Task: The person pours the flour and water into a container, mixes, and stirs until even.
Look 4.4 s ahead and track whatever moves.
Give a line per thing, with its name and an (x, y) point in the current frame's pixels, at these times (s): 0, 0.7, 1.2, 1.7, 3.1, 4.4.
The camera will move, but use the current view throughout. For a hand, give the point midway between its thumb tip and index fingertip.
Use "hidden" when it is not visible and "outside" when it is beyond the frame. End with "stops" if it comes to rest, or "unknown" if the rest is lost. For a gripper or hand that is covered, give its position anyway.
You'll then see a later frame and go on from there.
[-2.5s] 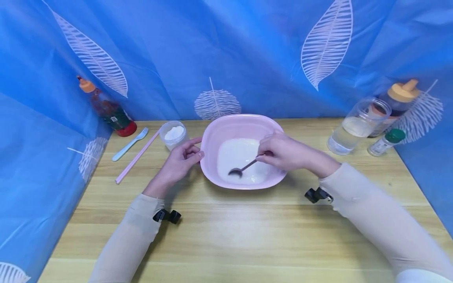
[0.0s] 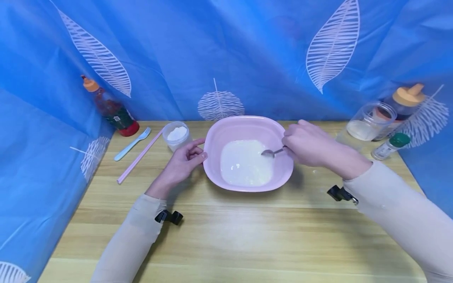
small dark metal spoon: (279, 151) (280, 150) (262, 162) (280, 145) (259, 168) (246, 148)
right hand: (289, 150) (290, 151) (276, 162) (288, 146) (273, 164) (255, 150)

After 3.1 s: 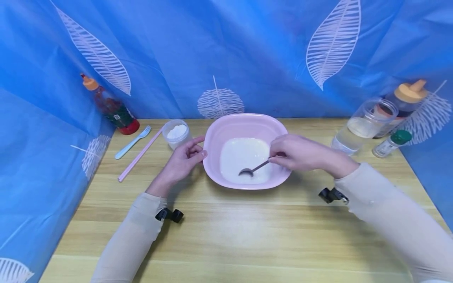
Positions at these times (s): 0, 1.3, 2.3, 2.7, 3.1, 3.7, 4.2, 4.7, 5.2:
small dark metal spoon: (259, 166) (246, 146) (252, 144) (275, 155) (240, 155) (279, 160) (243, 156) (270, 137) (247, 147)
right hand: (272, 162) (255, 148) (263, 147) (285, 155) (252, 153) (289, 157) (252, 154) (276, 135) (254, 150)

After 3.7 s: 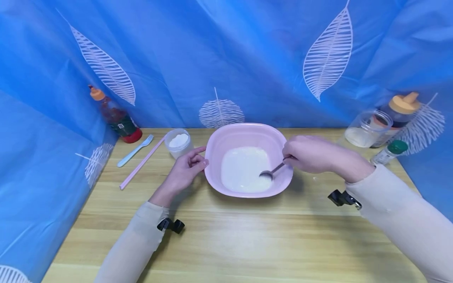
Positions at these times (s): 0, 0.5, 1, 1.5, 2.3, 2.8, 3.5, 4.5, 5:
small dark metal spoon: (277, 167) (243, 163) (269, 145) (246, 154) (271, 150) (277, 170) (273, 155) (270, 161) (257, 152)
right hand: (287, 164) (251, 161) (275, 143) (253, 157) (280, 148) (283, 164) (282, 153) (280, 157) (267, 151)

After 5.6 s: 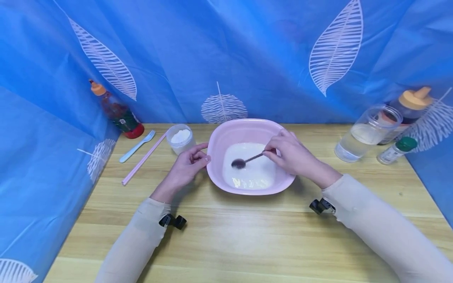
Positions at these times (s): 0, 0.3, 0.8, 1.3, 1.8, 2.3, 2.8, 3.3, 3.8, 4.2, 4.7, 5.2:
small dark metal spoon: (253, 158) (273, 146) (250, 157) (271, 153) (255, 170) (277, 149) (250, 171) (249, 166) (275, 146) (277, 168) (259, 149) (269, 173)
right hand: (266, 155) (283, 144) (261, 159) (282, 155) (269, 168) (287, 152) (263, 171) (262, 165) (286, 150) (290, 167) (272, 152) (283, 169)

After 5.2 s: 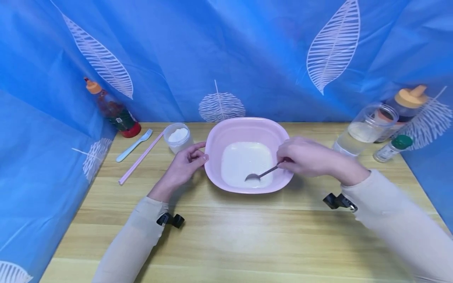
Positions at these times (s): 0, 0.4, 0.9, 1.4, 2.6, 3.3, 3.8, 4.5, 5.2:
small dark metal spoon: (268, 171) (247, 154) (267, 145) (243, 157) (280, 149) (253, 171) (272, 153) (253, 150) (245, 148)
right hand: (281, 167) (259, 156) (276, 147) (251, 163) (288, 149) (265, 169) (280, 155) (261, 155) (250, 153)

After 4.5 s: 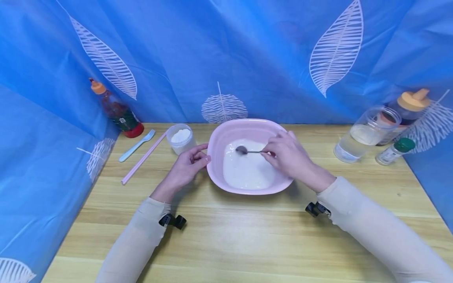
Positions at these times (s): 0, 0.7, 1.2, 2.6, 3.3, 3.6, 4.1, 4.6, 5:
small dark metal spoon: (255, 152) (247, 149) (251, 176) (265, 177) (274, 147) (282, 162) (253, 161) (273, 160) (246, 160)
right hand: (263, 156) (252, 154) (261, 176) (277, 176) (287, 150) (294, 163) (266, 162) (286, 161) (258, 161)

